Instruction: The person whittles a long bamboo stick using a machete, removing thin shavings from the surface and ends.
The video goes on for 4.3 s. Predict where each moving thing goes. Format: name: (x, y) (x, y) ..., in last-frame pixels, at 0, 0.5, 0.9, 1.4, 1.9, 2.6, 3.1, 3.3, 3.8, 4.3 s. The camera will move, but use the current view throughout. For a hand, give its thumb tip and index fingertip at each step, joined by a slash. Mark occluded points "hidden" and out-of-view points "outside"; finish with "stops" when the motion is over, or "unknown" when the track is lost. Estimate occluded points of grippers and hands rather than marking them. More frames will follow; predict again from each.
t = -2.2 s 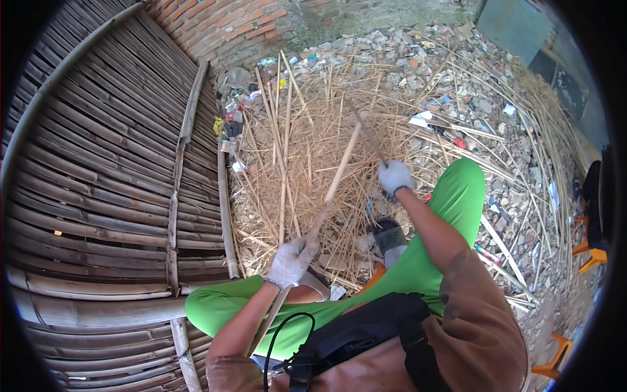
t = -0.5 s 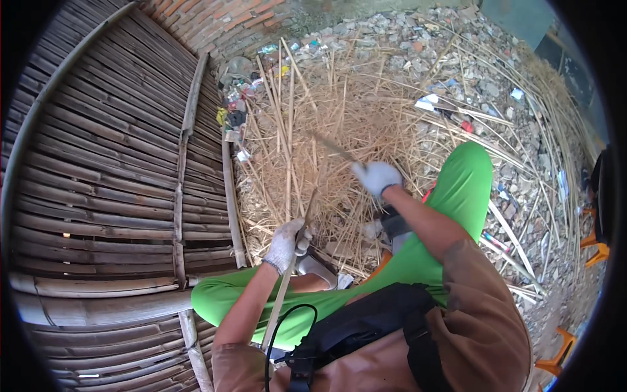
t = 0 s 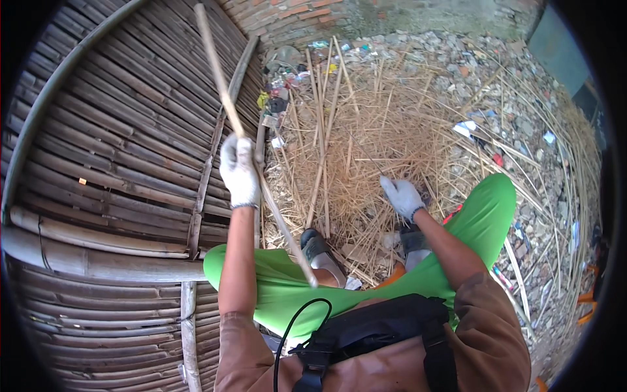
long bamboo stick: (249, 157) (272, 154) (275, 153) (243, 150) (240, 160) (250, 151) (261, 145) (259, 147) (251, 157) (255, 162)
dark-bladed machete: (378, 169) (381, 165) (358, 170) (375, 176) (385, 161) (381, 213) (377, 204) (354, 195) (342, 197) (348, 203)
left hand: (248, 144)/(248, 139) (278, 152)/(271, 150) (282, 148)/(279, 142) (233, 124)/(229, 114) (167, 145)/(187, 117) (162, 128)/(202, 102) (221, 124)/(253, 115) (217, 120)/(248, 114) (210, 130)/(233, 127) (206, 134)/(225, 133)
right hand: (381, 179)/(388, 194) (385, 177)/(392, 194) (373, 189)/(384, 202) (381, 184)/(389, 198) (388, 185)/(395, 188) (381, 227)/(385, 227) (379, 218)/(383, 221) (360, 218)/(362, 207) (345, 223)/(350, 219) (346, 227)/(352, 225)

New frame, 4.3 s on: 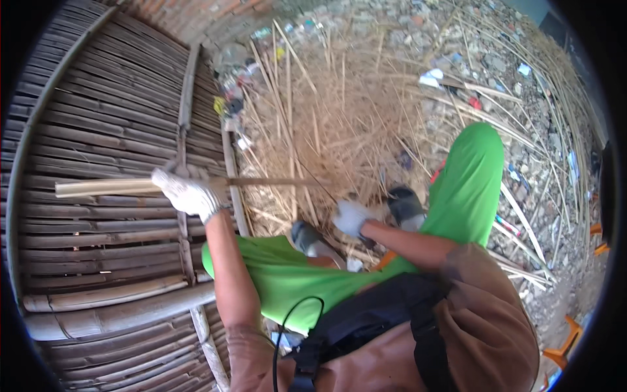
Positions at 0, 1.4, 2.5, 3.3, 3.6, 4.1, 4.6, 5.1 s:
long bamboo stick: (211, 182) (216, 176) (214, 172) (193, 188) (175, 171) (188, 182) (224, 164) (227, 138)
dark-bladed machete: (324, 189) (346, 197) (272, 196) (326, 180) (356, 115) (407, 115) (390, 119) (392, 118)
left hand: (154, 173)/(174, 163) (148, 170)/(171, 153) (156, 163)/(178, 172) (126, 175)/(142, 190) (109, 180)/(118, 180) (134, 187)/(140, 183) (140, 213)/(147, 209) (152, 198)/(159, 199)
right hand: (328, 214)/(334, 210) (349, 219)/(354, 217) (309, 220)/(312, 213) (341, 202)/(348, 204) (367, 140)/(373, 146) (400, 133)/(402, 144) (386, 139)/(391, 149) (390, 139)/(393, 149)

